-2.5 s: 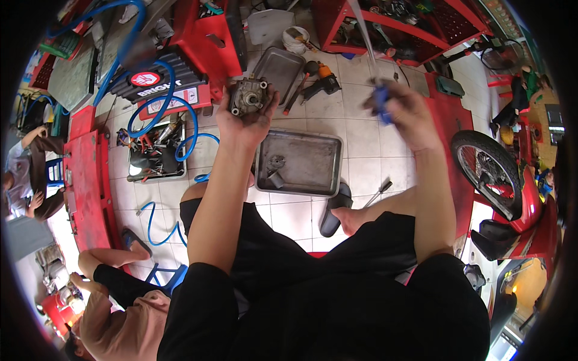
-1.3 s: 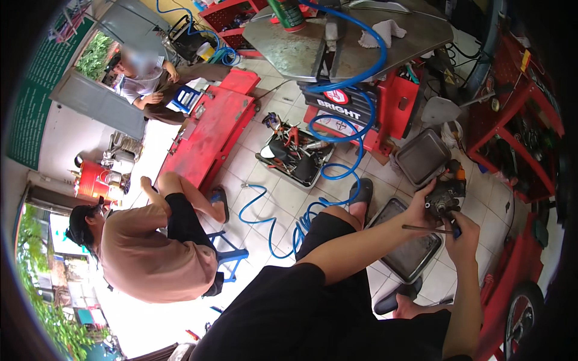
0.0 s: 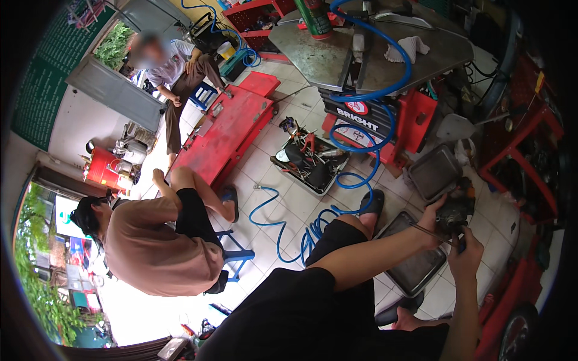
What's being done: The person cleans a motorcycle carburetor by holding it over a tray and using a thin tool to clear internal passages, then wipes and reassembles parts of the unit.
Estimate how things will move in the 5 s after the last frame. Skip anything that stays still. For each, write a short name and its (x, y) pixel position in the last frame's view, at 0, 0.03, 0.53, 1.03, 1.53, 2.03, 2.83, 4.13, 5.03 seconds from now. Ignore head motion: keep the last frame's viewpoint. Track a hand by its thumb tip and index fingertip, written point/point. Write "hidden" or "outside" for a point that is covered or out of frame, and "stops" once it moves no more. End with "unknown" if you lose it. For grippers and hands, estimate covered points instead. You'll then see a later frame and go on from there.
long blue-handled screwdriver: (440, 236) (440, 237) (453, 224) (446, 230) (440, 242) (439, 241) (433, 251) (432, 248) (438, 244)

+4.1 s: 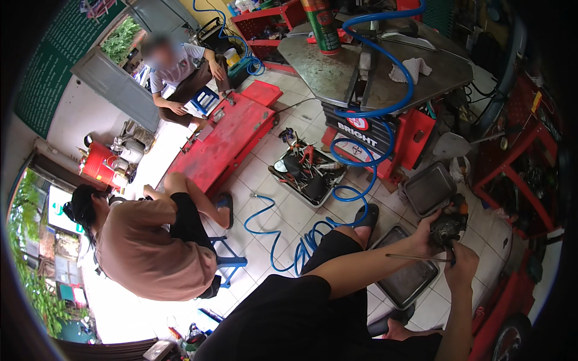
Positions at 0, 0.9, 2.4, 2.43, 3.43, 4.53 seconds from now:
grey metal carburetor body: (446, 229) (444, 230) (449, 230) (449, 229) (429, 217) (429, 216)
long blue-handled screwdriver: (424, 259) (430, 255) (429, 252) (428, 250) (406, 238) (404, 234)
left hand: (439, 206)/(453, 216) (439, 207)/(453, 219) (441, 208)/(455, 220) (441, 208)/(454, 220) (423, 193)/(440, 206) (424, 194)/(442, 213)
right hand: (449, 254)/(453, 242) (448, 255)/(454, 243) (449, 253)/(456, 243) (448, 253)/(455, 244) (433, 242)/(441, 236) (435, 239)/(442, 233)

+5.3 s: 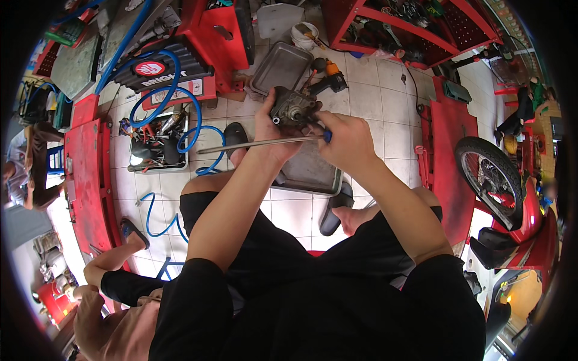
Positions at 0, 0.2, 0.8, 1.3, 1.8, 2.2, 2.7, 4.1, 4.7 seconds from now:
grey metal carburetor body: (293, 108) (293, 108) (279, 104) (262, 96) (257, 98) (261, 98) (259, 93) (266, 89) (279, 88)
long blue-handled screwdriver: (271, 142) (268, 132) (341, 116) (346, 162) (345, 162) (354, 160) (325, 172) (336, 175) (349, 89)
left hand: (271, 89)/(306, 93) (270, 88)/(307, 91) (252, 87)/(277, 81) (237, 94)/(260, 80) (236, 93)/(259, 82) (241, 91)/(265, 81) (237, 89)/(260, 76) (242, 86)/(264, 72) (260, 70)/(286, 70)
right hand: (316, 129)/(319, 118) (316, 132)/(318, 120) (329, 115)/(332, 108) (336, 170)/(336, 178) (337, 163)/(337, 173) (345, 162)/(343, 169) (326, 179)/(330, 183) (336, 183)/(338, 185) (324, 118)/(326, 121)

